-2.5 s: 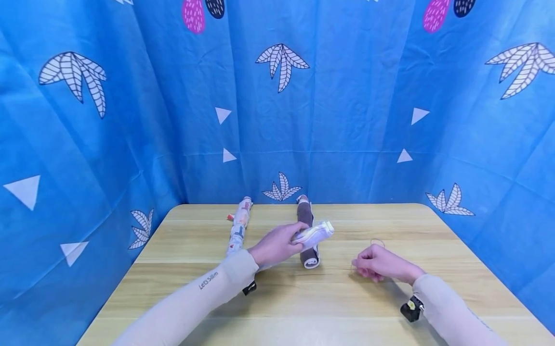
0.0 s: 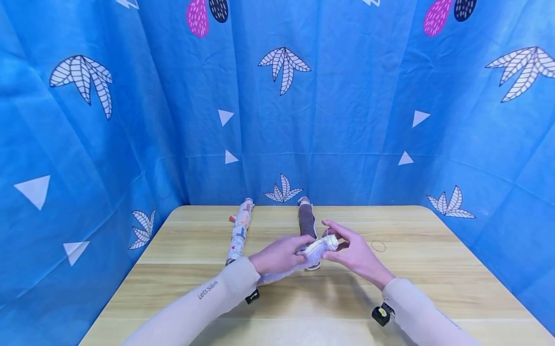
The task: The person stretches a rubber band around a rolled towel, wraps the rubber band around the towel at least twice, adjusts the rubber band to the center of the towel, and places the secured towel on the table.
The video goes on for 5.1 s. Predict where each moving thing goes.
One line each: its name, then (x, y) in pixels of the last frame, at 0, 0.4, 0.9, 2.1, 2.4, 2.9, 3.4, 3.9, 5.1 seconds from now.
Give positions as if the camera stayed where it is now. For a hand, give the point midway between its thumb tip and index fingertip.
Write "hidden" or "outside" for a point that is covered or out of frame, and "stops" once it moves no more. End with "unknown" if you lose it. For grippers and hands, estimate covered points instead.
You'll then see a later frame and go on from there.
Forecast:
rolled pale striped towel: (309, 256) (315, 249) (315, 249) (297, 249) (305, 265) (295, 271) (304, 263) (308, 254) (296, 264)
thin tan rubber band: (327, 233) (321, 245) (323, 243) (316, 242) (334, 243) (323, 233) (320, 242) (317, 249) (316, 249)
left hand: (311, 253) (310, 249) (320, 251) (306, 231) (316, 249) (306, 236) (316, 249) (313, 253) (306, 246)
right hand: (320, 238) (313, 246) (314, 245) (316, 253) (337, 223) (337, 226) (316, 234) (312, 251) (317, 243)

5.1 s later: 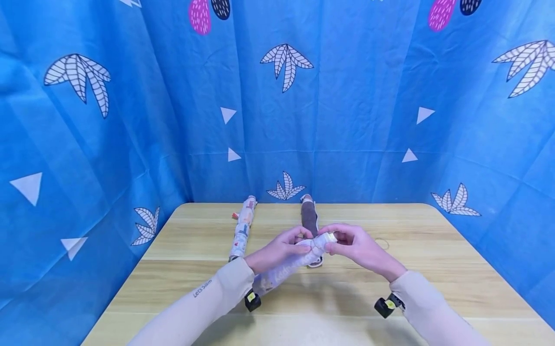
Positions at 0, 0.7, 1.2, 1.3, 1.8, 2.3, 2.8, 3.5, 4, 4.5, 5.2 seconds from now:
rolled pale striped towel: (298, 261) (315, 250) (324, 248) (325, 249) (323, 249) (306, 251) (312, 247) (320, 247) (316, 249) (305, 250) (308, 249)
left hand: (309, 244) (320, 249) (319, 251) (319, 253) (312, 260) (310, 249) (318, 247) (310, 256) (309, 258) (312, 250) (311, 249)

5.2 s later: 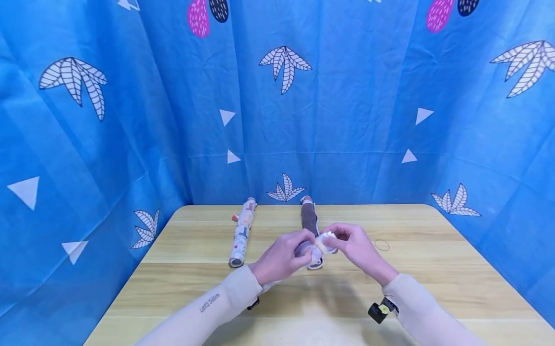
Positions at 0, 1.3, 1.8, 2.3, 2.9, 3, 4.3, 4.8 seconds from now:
rolled pale striped towel: (308, 251) (322, 251) (308, 259) (316, 253) (322, 250) (322, 251) (309, 252) (313, 251)
left hand: (311, 251) (311, 264) (308, 252) (319, 259) (312, 262) (311, 264) (314, 255) (311, 254)

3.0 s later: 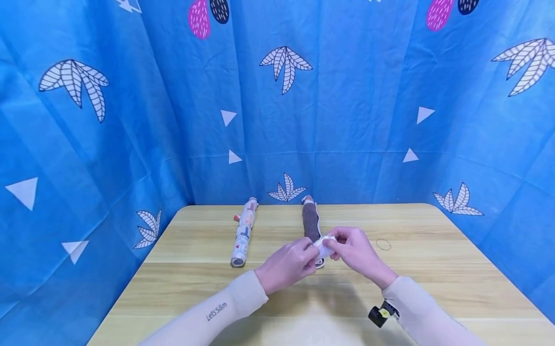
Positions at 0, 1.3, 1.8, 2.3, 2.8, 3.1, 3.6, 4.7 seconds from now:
rolled pale striped towel: (323, 250) (310, 252) (314, 250) (314, 252) (309, 255) (313, 253) (322, 248) (316, 254)

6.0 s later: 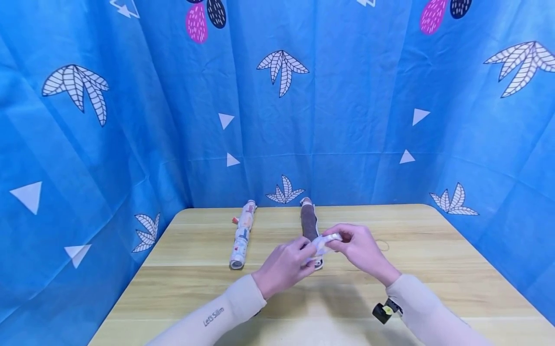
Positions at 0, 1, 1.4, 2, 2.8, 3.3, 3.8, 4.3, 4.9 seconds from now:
rolled pale striped towel: (318, 249) (307, 254) (308, 256) (313, 252) (319, 253) (308, 257) (309, 262) (312, 253) (316, 251)
left hand: (311, 260) (305, 250) (311, 251) (312, 250) (310, 264) (308, 257) (306, 257) (315, 256) (306, 265)
right hand: (323, 241) (326, 235) (326, 238) (326, 234) (332, 232) (329, 230) (328, 247) (329, 240) (330, 241)

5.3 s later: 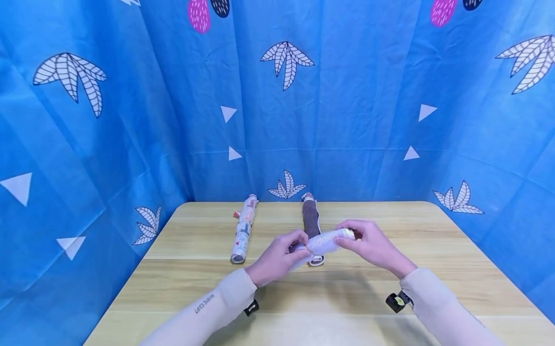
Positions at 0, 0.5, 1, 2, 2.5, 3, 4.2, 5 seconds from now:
left hand: (307, 251) (307, 247) (313, 258) (306, 254) (306, 251) (311, 254) (310, 259) (303, 262)
right hand: (332, 237) (332, 239) (334, 239) (333, 235) (332, 236) (337, 234) (337, 239) (343, 237)

